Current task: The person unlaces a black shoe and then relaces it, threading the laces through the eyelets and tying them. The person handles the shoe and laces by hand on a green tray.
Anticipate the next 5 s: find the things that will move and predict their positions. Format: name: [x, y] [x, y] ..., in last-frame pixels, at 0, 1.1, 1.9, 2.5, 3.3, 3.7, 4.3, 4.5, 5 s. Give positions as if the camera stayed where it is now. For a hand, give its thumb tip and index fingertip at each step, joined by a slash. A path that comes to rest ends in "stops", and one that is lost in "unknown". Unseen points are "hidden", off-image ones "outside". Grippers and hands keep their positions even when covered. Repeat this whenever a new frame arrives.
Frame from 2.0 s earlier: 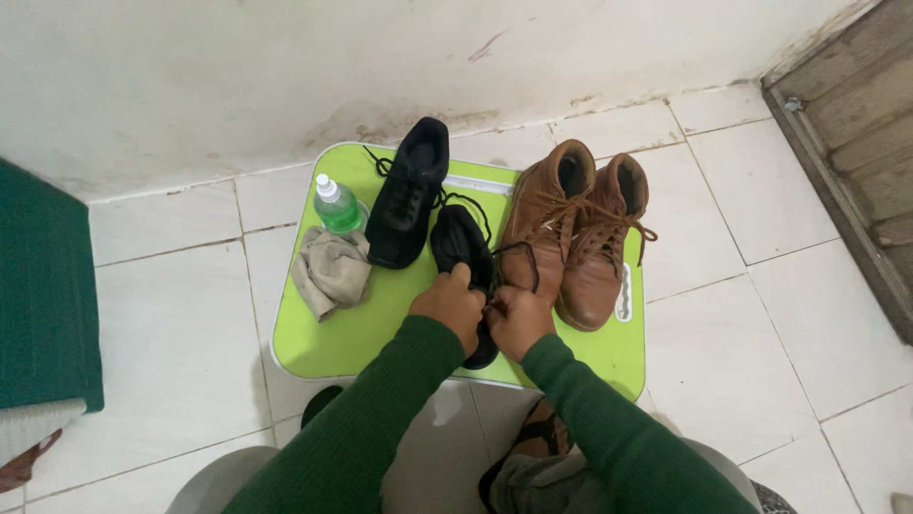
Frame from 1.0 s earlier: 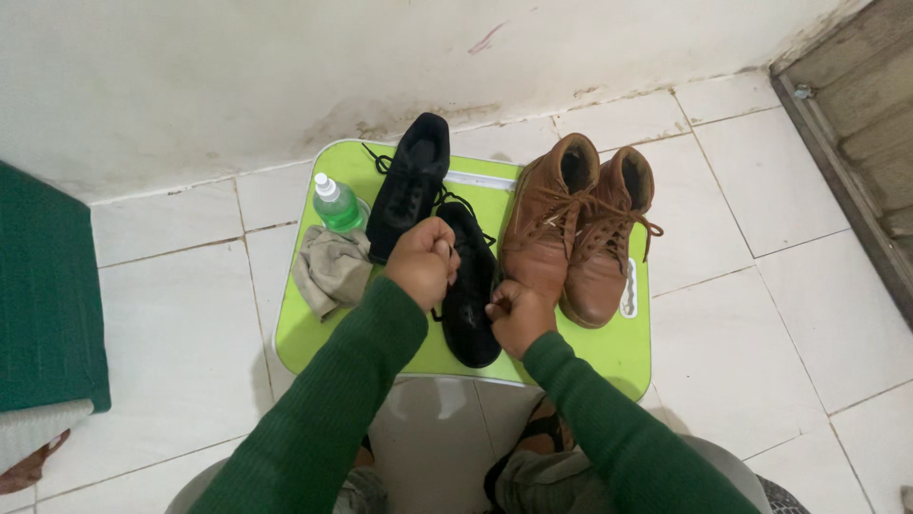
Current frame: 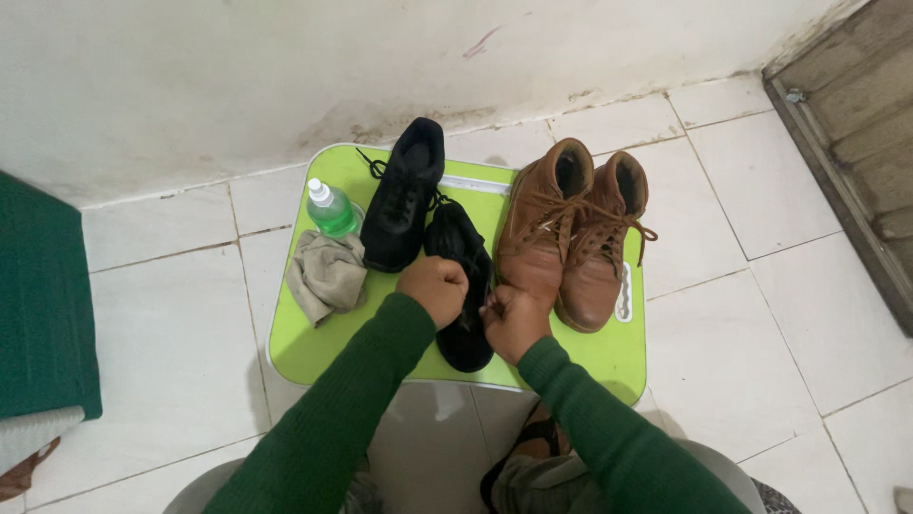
black lace-up shoe: [461, 286] [461, 296] [461, 296] [464, 294] [463, 291] [463, 291] [471, 275] [473, 248] [476, 235]
black shoelace: [469, 290] [493, 227] [510, 250] [456, 255] [488, 233] [488, 231] [443, 186] stops
left hand: [458, 290]/[462, 291] [422, 221]/[428, 224] [488, 278]/[481, 226] [397, 187]/[416, 211] [419, 259]/[421, 263] [412, 302]/[397, 290] [449, 295]/[447, 257] [446, 276]/[450, 236] [444, 314]/[454, 241]
right hand: [485, 310]/[490, 310] [566, 232]/[556, 242] [563, 245]/[540, 254] [468, 314]/[452, 283] [542, 236]/[531, 250] [502, 264]/[499, 259] [483, 295]/[495, 249] [482, 266]/[499, 219] [496, 243]/[495, 219]

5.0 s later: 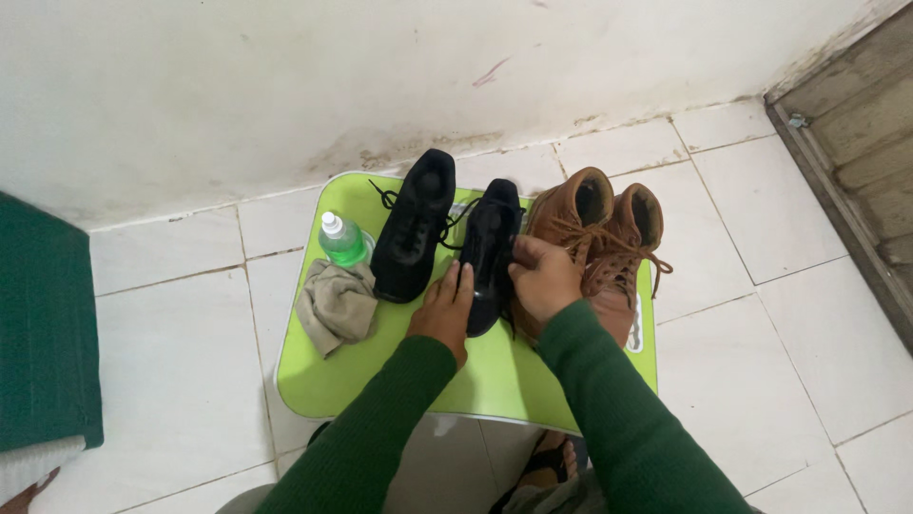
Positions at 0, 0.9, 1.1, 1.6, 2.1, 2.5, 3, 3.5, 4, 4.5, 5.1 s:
black lace-up shoe: [414, 226] [426, 205] [427, 202] [422, 215] [432, 327] [432, 394] [423, 387] [422, 374] [424, 386] [420, 390] [425, 397]
black shoelace: [414, 216] [414, 216] [414, 216] [458, 218] [470, 350] [456, 392] [460, 366] [455, 364] [462, 368] [450, 380] [459, 375]
left hand: [455, 337]/[465, 263] [421, 237]/[427, 194] [423, 236]/[426, 194] [419, 230]/[423, 204] [423, 322]/[426, 300] [437, 392]/[429, 372] [408, 375]/[406, 336] [382, 397]/[383, 360] [401, 382]/[401, 370] [398, 396]/[398, 381] [341, 342]/[336, 341]
right hand: [508, 265]/[507, 240] [545, 272]/[532, 254] [577, 282]/[557, 265] [578, 303]/[575, 294] [557, 328]/[553, 311] [488, 428]/[476, 382] [473, 378]/[471, 345] [474, 364]/[469, 336] [464, 368]/[465, 354] [473, 365]/[473, 362] [596, 287]/[592, 295]

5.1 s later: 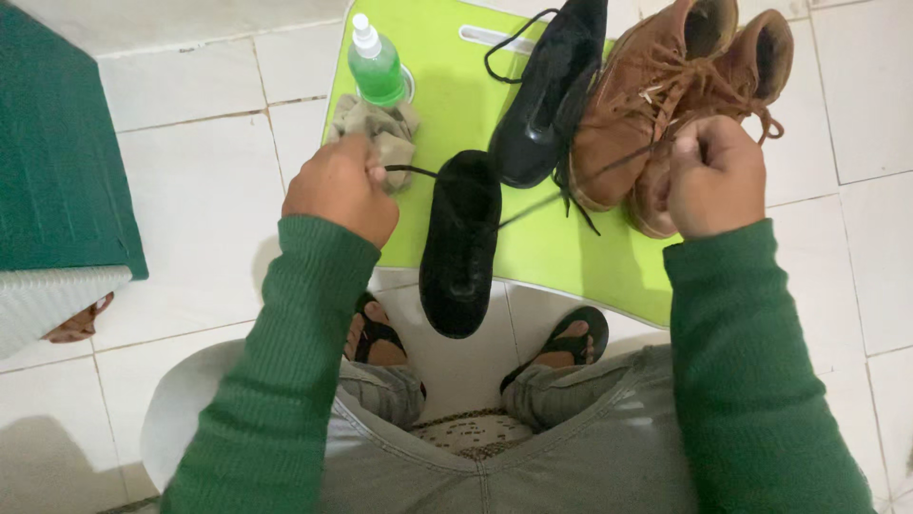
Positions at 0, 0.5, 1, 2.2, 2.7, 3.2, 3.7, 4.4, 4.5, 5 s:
black lace-up shoe: [461, 244] [490, 219] [496, 208] [497, 221] [496, 223] [489, 217] [489, 217] [494, 230] stops
black shoelace: [502, 223] [515, 192] [533, 191] [525, 207] [519, 204] [520, 199] [517, 200] [503, 223] [502, 224] [514, 214]
left hand: [371, 169]/[365, 168] [320, 107]/[317, 112] [482, 204]/[479, 193] [493, 219]/[480, 210] [488, 213]/[477, 202] [381, 118]/[364, 124] [426, 148]/[428, 119] [463, 224]/[472, 211] [463, 224]/[473, 211] [484, 216]/[488, 204]
right hand: [685, 136]/[676, 148] [721, 111]/[706, 110] [669, 134]/[692, 104] [528, 216]/[535, 206] [534, 207]/[530, 205] [642, 149]/[634, 149] [586, 177]/[595, 156] [535, 220]/[517, 205] [541, 219]/[521, 203] [530, 220]/[536, 173]

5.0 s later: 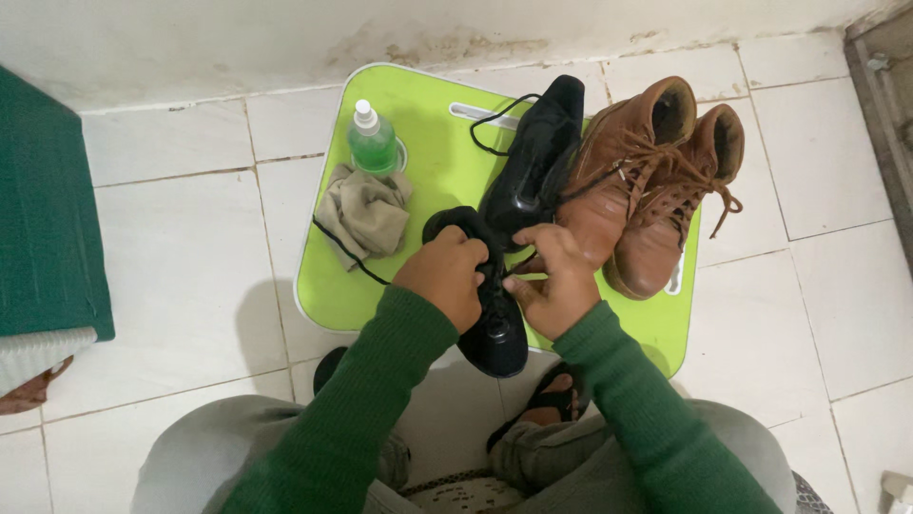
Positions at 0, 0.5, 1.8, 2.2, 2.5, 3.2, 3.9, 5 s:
black shoelace: [501, 278] [503, 284] [480, 283] [490, 283] [490, 279] [497, 270] stops
left hand: [472, 280]/[476, 269] [475, 294]/[470, 288] [467, 284]/[471, 278] [482, 288]/[463, 289] [470, 294]/[479, 280] [489, 281]/[493, 265] [479, 285]/[476, 283] [485, 280]/[486, 272]
right hand: [515, 283]/[519, 241] [493, 305]/[511, 288] [489, 287]/[498, 294] [496, 286]/[500, 289] [495, 284]/[501, 286] [495, 284]/[498, 279] [491, 283]/[500, 275] [497, 275]/[500, 272]

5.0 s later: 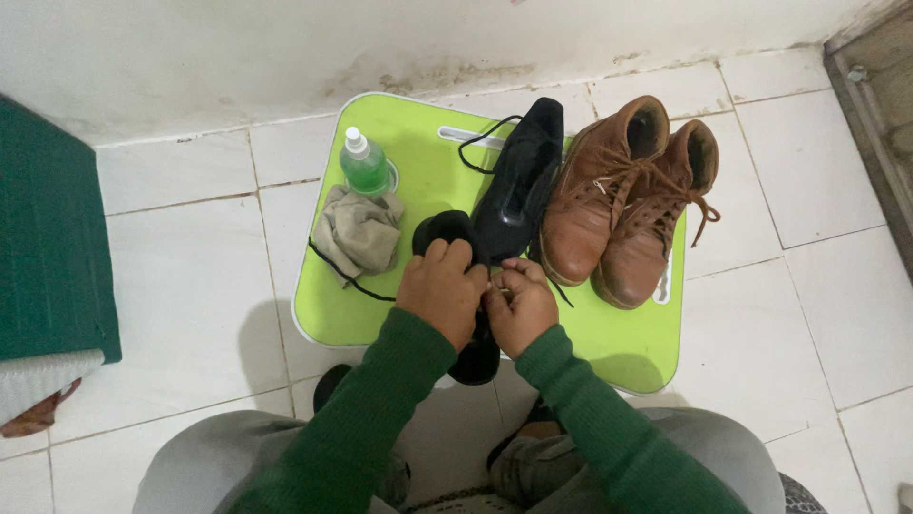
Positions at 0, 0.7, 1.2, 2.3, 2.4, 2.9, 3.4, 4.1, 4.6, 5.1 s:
black lace-up shoe: [461, 297] [462, 296] [461, 295] [460, 297] [460, 296] [460, 302] [456, 296] [464, 269] [468, 269] [472, 276]
black shoelace: [488, 278] [459, 277] [484, 280] [472, 254] [475, 253] [497, 256] [498, 287] [539, 286] [493, 277] [483, 276]
left hand: [476, 291]/[476, 283] [441, 263]/[444, 261] [472, 289]/[472, 277] [456, 241]/[454, 238] [460, 240]/[461, 235] [469, 237]/[485, 242] [428, 232]/[422, 233] [440, 265]/[447, 250] [447, 263]/[456, 249] [460, 282]/[471, 269]
right hand: [490, 286]/[493, 283] [491, 283]/[495, 285] [489, 284]/[494, 287] [490, 284]/[495, 265] [487, 284]/[484, 261] [458, 323]/[456, 289] [531, 273]/[527, 281] [587, 265]/[602, 258] [505, 274]/[498, 258] [501, 282]/[490, 276]

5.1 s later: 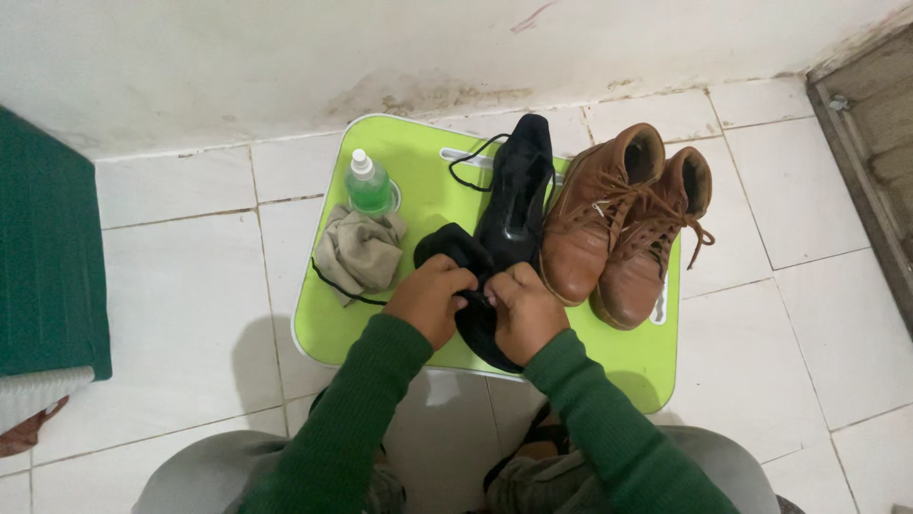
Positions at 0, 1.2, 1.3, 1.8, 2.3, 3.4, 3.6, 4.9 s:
black lace-up shoe: [474, 297] [478, 314] [478, 313] [477, 312] [479, 311] [478, 310] [477, 310] [462, 316]
black shoelace: [484, 297] [486, 308] [492, 305] [509, 301] [486, 308] [504, 292] [480, 305] [548, 318]
left hand: [461, 302]/[472, 289] [449, 315]/[473, 302] [446, 317]/[473, 302] [444, 314]/[470, 300] [457, 312]/[470, 300] [447, 309]/[467, 299] [455, 310]/[467, 299] [435, 313]/[454, 289]
right hand: [501, 303]/[491, 296] [491, 310]/[491, 305] [502, 301]/[498, 300] [529, 276]/[526, 271] [498, 312]/[484, 302] [531, 282]/[524, 263] [500, 309]/[484, 294] [585, 266]/[587, 246]

